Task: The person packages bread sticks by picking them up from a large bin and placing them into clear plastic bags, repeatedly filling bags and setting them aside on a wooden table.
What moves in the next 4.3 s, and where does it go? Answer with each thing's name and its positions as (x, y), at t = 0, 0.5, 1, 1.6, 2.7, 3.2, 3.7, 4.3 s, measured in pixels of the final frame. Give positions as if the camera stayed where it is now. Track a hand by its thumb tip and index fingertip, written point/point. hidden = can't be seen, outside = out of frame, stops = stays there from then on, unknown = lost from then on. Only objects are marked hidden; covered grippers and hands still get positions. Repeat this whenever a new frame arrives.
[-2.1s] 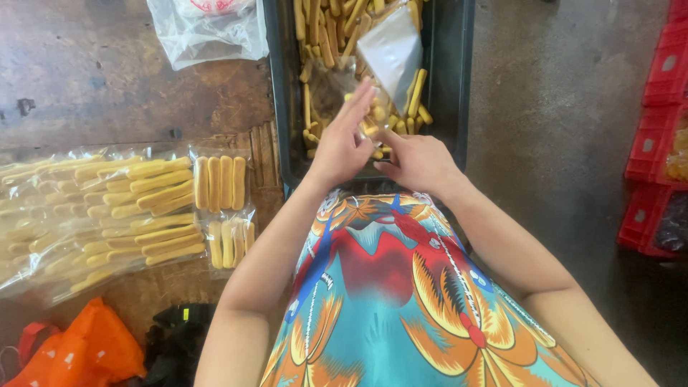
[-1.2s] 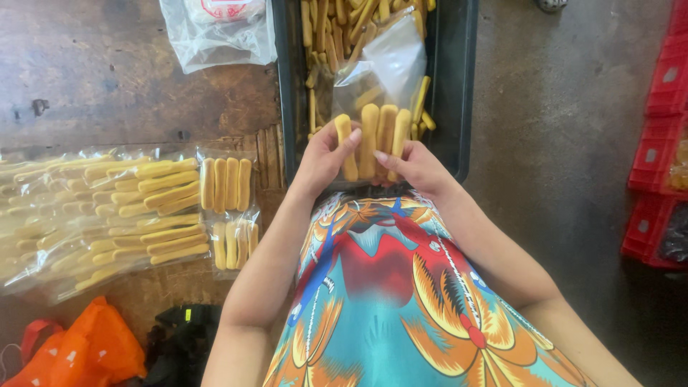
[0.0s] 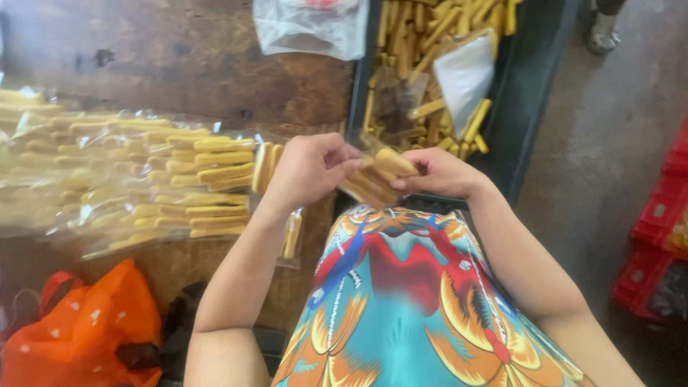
clear bag filled with bread sticks: (376, 174) (18, 24) (16, 31) stops
clear plastic bag: hidden hidden hidden hidden (483, 61) (555, 82) (475, 163) (429, 125)
left hand: (352, 167)/(342, 160) outside (2, 32)/outside (58, 59)/(15, 2) (371, 176)/(361, 152) (467, 173)/(496, 134) (447, 168)/(438, 167) (439, 163)/(425, 161)
right hand: (396, 183)/(388, 170) (383, 166)/(387, 147) (397, 169)/(408, 152) (409, 168)/(420, 152) (507, 39)/(517, 34) (494, 152)/(500, 154) (515, 154)/(515, 155) (448, 159)/(453, 162)

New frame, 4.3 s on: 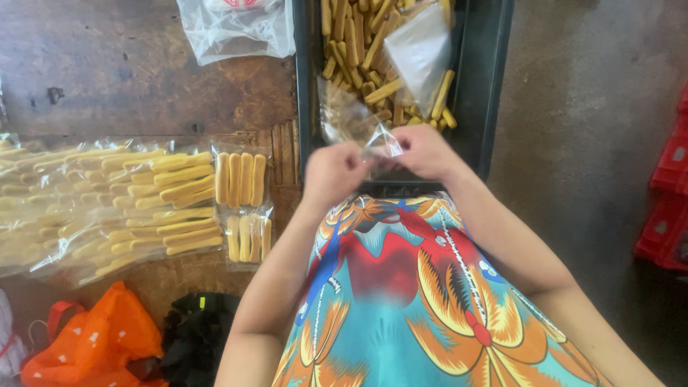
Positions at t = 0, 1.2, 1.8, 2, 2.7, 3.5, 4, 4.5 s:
clear plastic bag: (355, 127) (315, 151) (315, 154) (312, 148) (382, 116) (428, 174) (428, 166) (425, 215)
bunch of bread sticks: hidden hidden outside outside (451, 96) (418, 184) (430, 165) (419, 221)
left hand: (368, 163)/(355, 163) (293, 181)/(294, 153) (291, 191)/(286, 165) (292, 178)/(286, 156) (353, 131)/(368, 104) (403, 191)/(429, 158) (418, 172)/(404, 116) (399, 238)/(412, 210)
right hand: (380, 157)/(389, 158) (359, 56)/(374, 40) (349, 3)/(362, 4) (350, 6)/(361, 5) (427, 110)/(438, 92) (436, 176)/(408, 189) (432, 196)/(436, 194) (492, 248)/(507, 248)

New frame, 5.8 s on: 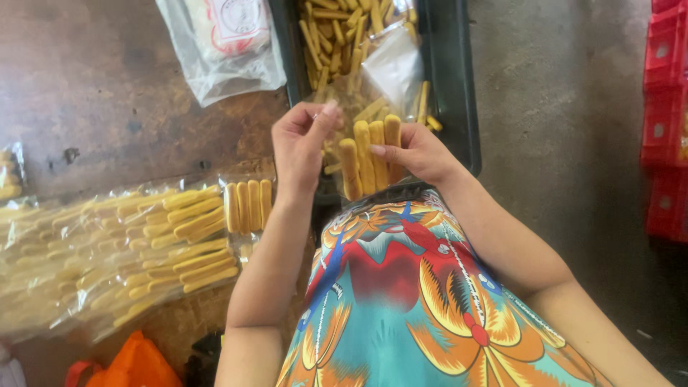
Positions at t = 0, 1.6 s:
right hand: (377, 148)/(366, 143) (318, 176)/(324, 156)

